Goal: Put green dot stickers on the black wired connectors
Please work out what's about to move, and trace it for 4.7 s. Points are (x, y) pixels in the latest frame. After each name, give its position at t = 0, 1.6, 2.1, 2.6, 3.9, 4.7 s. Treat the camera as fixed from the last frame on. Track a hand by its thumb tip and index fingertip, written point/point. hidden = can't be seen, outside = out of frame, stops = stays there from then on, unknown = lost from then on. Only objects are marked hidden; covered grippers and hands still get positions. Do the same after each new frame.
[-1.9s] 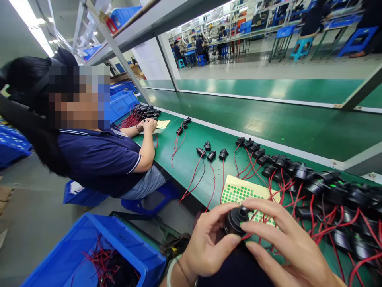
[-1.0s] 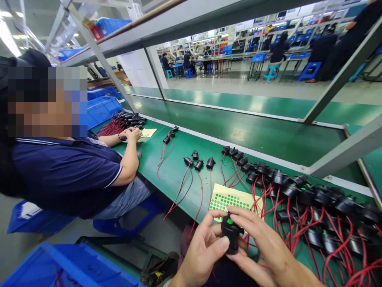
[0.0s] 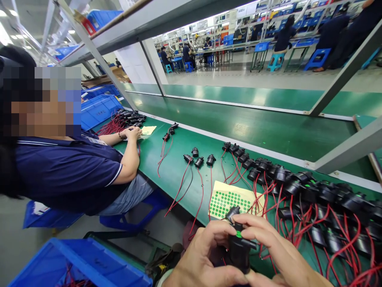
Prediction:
black connector with red wires: (239, 250) (331, 192) outside outside hidden hidden
right hand: (250, 261)/(240, 236) (320, 193)/(335, 169) (380, 210)/outside outside (220, 197)/(221, 196) (251, 202)/(249, 205)

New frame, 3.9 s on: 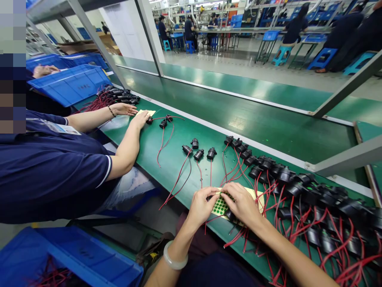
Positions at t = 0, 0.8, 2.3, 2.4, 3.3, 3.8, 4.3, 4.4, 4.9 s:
black connector with red wires: (211, 154) (213, 152) (217, 194) (217, 192) (248, 231) (251, 235) (249, 235) (249, 235) (238, 227)
left hand: (219, 194)/(222, 192) (217, 152)/(213, 149) (216, 194)/(225, 192) (213, 186)/(228, 193) (252, 240)/(249, 216) (252, 244)/(258, 221) (251, 242)/(254, 220) (250, 242)/(252, 220) (249, 245)/(245, 217)
right hand: (220, 194)/(220, 193) (258, 204)/(255, 207) (267, 229)/(280, 206) (277, 229)/(283, 214) (291, 261)/(282, 263) (279, 257)/(268, 252) (272, 254)/(266, 248) (273, 253)/(266, 248) (289, 250)/(279, 247)

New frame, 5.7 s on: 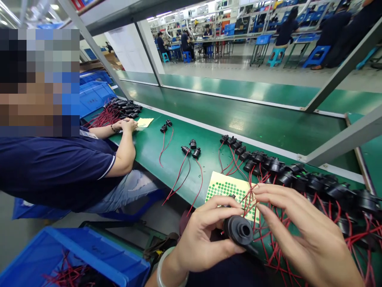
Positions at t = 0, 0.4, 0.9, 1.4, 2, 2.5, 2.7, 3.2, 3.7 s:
black connector with red wires: (239, 230) (237, 231) (233, 211) (232, 209) (228, 207) (226, 208) (225, 208) (228, 210) (235, 214)
left hand: (250, 258)/(249, 215) (248, 260)/(246, 216) (238, 222)/(239, 200) (237, 219)/(237, 198) (231, 217)/(233, 196) (232, 218)/(232, 195) (232, 219)/(231, 197) (232, 221)/(234, 198) (235, 224)/(240, 202)
right hand: (261, 210)/(253, 203) (254, 209)/(249, 215) (255, 224)/(250, 230) (250, 219)/(242, 217) (244, 216)/(239, 216) (245, 221)/(233, 216) (243, 219)/(232, 214) (249, 226)/(233, 220) (239, 223)/(225, 215)

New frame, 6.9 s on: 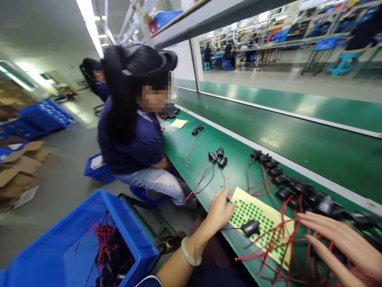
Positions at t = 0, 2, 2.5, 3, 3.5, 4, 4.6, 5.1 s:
black connector with red wires: (223, 163) (218, 166) (151, 186) (212, 237) (243, 256) (234, 245) (232, 240) (240, 253)
left hand: (235, 206)/(234, 190) (231, 170)/(225, 165) (177, 175)/(191, 170) (230, 239)/(225, 215) (234, 244)/(234, 222) (233, 243)/(233, 220) stops

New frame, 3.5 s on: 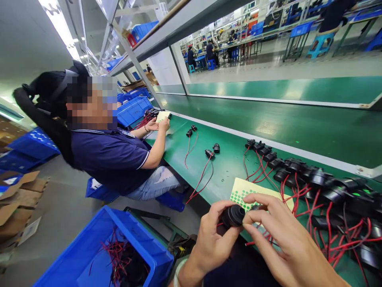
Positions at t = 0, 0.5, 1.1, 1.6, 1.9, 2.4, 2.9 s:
black connector with red wires: (233, 216) (232, 214) (231, 214) (232, 216) (232, 210) (234, 208) (235, 210)
right hand: (254, 223)/(246, 227) (249, 220)/(241, 218) (254, 223)/(244, 222) (253, 230)/(236, 218) (253, 224)/(238, 217) (240, 212)/(245, 213) (252, 221)/(244, 218)

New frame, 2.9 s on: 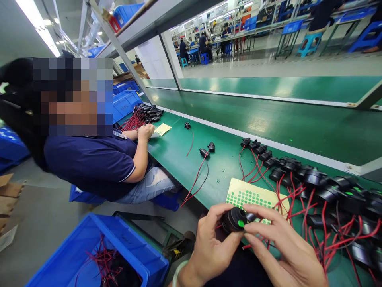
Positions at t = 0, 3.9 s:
left hand: (241, 230)/(235, 209) (241, 193)/(235, 187)
right hand: (253, 233)/(246, 231) (268, 212)/(258, 204)

